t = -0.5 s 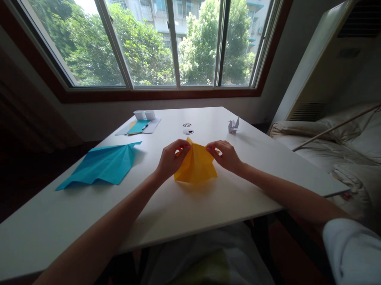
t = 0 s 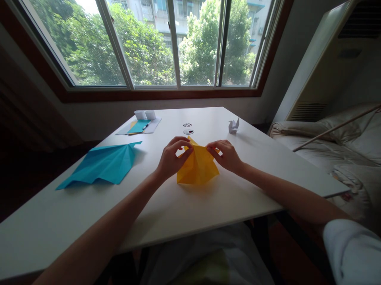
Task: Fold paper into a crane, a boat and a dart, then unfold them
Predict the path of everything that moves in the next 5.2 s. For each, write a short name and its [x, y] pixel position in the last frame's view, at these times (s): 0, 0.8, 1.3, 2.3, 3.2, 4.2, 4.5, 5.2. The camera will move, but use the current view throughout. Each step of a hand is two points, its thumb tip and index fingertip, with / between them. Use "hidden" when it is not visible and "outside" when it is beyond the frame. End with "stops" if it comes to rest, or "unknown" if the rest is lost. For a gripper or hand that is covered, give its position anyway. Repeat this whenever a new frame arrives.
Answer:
yellow origami paper: [197, 165] [190, 154] [190, 157] [196, 155] [200, 164] [200, 170] [199, 170] [194, 169]
left hand: [191, 150]/[192, 149] [180, 139]/[177, 141] unknown
right hand: [209, 149]/[207, 150] [207, 154]/[202, 143] [204, 164]/[199, 155] [208, 150]/[209, 143] [208, 157]/[204, 157] [203, 176]/[197, 161] [204, 178]/[197, 159] [206, 168]/[202, 157]

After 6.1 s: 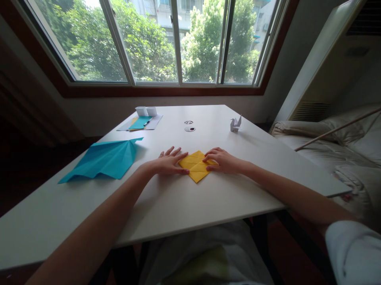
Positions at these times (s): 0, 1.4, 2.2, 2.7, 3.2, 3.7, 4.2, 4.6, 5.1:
yellow origami paper: [197, 165] [201, 161] stops
left hand: [188, 171]/[187, 153] [190, 163]/[189, 157] [189, 162]/[188, 156] [190, 162]/[187, 161] [192, 162]/[188, 163] [198, 167]/[200, 164] [198, 166]/[192, 165] [193, 165]/[185, 165] [190, 156]/[186, 160]
right hand: [207, 169]/[203, 163] [211, 162]/[208, 151] [213, 160]/[211, 151] [213, 160]/[207, 149] [216, 161]/[210, 162] [207, 165]/[202, 161] [211, 165]/[209, 161] [215, 159]/[218, 160] [213, 161]/[213, 155]

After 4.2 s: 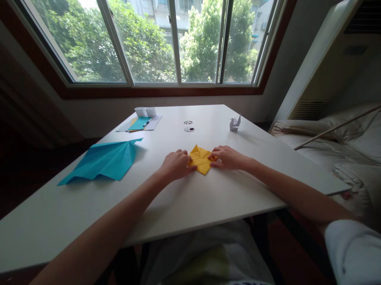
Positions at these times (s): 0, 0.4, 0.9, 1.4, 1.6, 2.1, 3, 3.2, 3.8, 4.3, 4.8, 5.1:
yellow origami paper: [201, 160] [201, 159] [201, 159] [200, 159] [200, 155] [201, 150] [201, 159] stops
left hand: [197, 167]/[192, 165] [192, 165]/[184, 165] [190, 156]/[185, 161] [191, 157]/[187, 153] [191, 157]/[188, 149] [189, 152]/[187, 146] [184, 159]/[190, 160] [179, 159]/[189, 161] [188, 164]/[189, 164] [188, 163]/[189, 164] [192, 165]/[188, 165] [189, 160]/[188, 162]
right hand: [211, 165]/[209, 160] [215, 159]/[217, 160] [213, 161]/[212, 155] [213, 161]/[211, 154] [212, 160]/[210, 149] [213, 152]/[213, 149] [219, 154]/[213, 156] [222, 157]/[212, 158] [216, 164]/[212, 159] [215, 159]/[212, 159] [214, 156]/[213, 158] [214, 154]/[210, 152]

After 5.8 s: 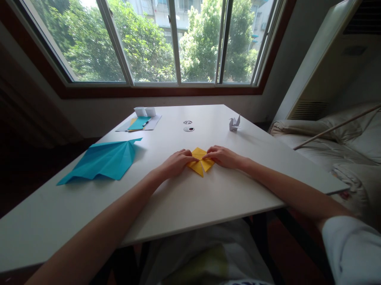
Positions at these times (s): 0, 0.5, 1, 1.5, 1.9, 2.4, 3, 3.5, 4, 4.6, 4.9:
left hand: [189, 161]/[200, 161] [188, 161]/[195, 163] [178, 162]/[183, 165] [179, 161]/[184, 162] [184, 165]/[187, 163] [188, 162]/[188, 164] [186, 157]/[189, 154] [185, 158]/[192, 160] [188, 163]/[198, 163] [172, 163]/[182, 163] [173, 161]/[181, 161]
right hand: [211, 157]/[202, 160] [212, 159]/[206, 161] [219, 157]/[215, 161] [220, 157]/[216, 161] [219, 156]/[215, 160] [217, 159]/[210, 161] [213, 159]/[202, 160] [212, 160]/[200, 162] stops

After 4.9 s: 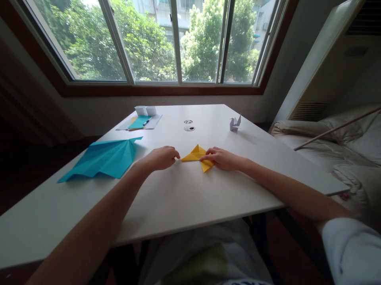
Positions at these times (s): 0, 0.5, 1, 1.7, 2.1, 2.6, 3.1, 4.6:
yellow origami paper: [199, 156] [200, 155] [202, 156] [203, 152] [201, 148] [201, 159] [202, 160] [203, 162]
left hand: [174, 160]/[181, 160] [188, 160]/[191, 149] [188, 157]/[193, 159] [187, 151]/[190, 151] [187, 146]/[189, 144] [188, 158]/[190, 158] [193, 164]/[196, 161] [195, 171]/[202, 171]
right hand: [212, 160]/[200, 161] [212, 159]/[201, 160] [218, 159]/[205, 159] [214, 157]/[209, 149] [214, 146]/[212, 141] [212, 155]/[209, 153] [213, 157]/[206, 153] [218, 154]/[207, 159]

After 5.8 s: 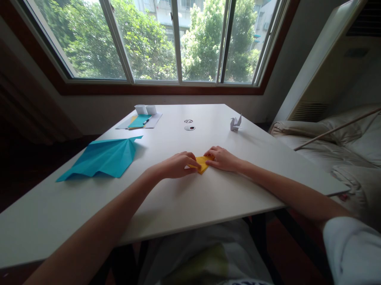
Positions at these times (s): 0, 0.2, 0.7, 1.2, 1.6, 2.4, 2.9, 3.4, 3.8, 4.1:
yellow origami paper: [202, 163] [201, 162] [204, 148] [202, 141] [202, 145] [205, 149] [206, 149] [206, 147] [205, 145] [206, 149]
left hand: [196, 170]/[201, 169] [193, 160]/[196, 157] [190, 146]/[190, 138] [205, 148]/[200, 145] [203, 147]/[199, 137] [209, 155]/[207, 138] [210, 155]/[208, 140] [209, 155]/[208, 140] [205, 156]/[210, 142] [201, 154]/[206, 141]
right hand: [206, 162]/[204, 158] [208, 162]/[206, 157] [213, 147]/[213, 146] [211, 151]/[208, 140] [207, 158]/[202, 142] [210, 151]/[207, 140] [209, 151]/[208, 141] [209, 152]/[208, 141] [208, 153]/[209, 140] [210, 150]/[211, 139]

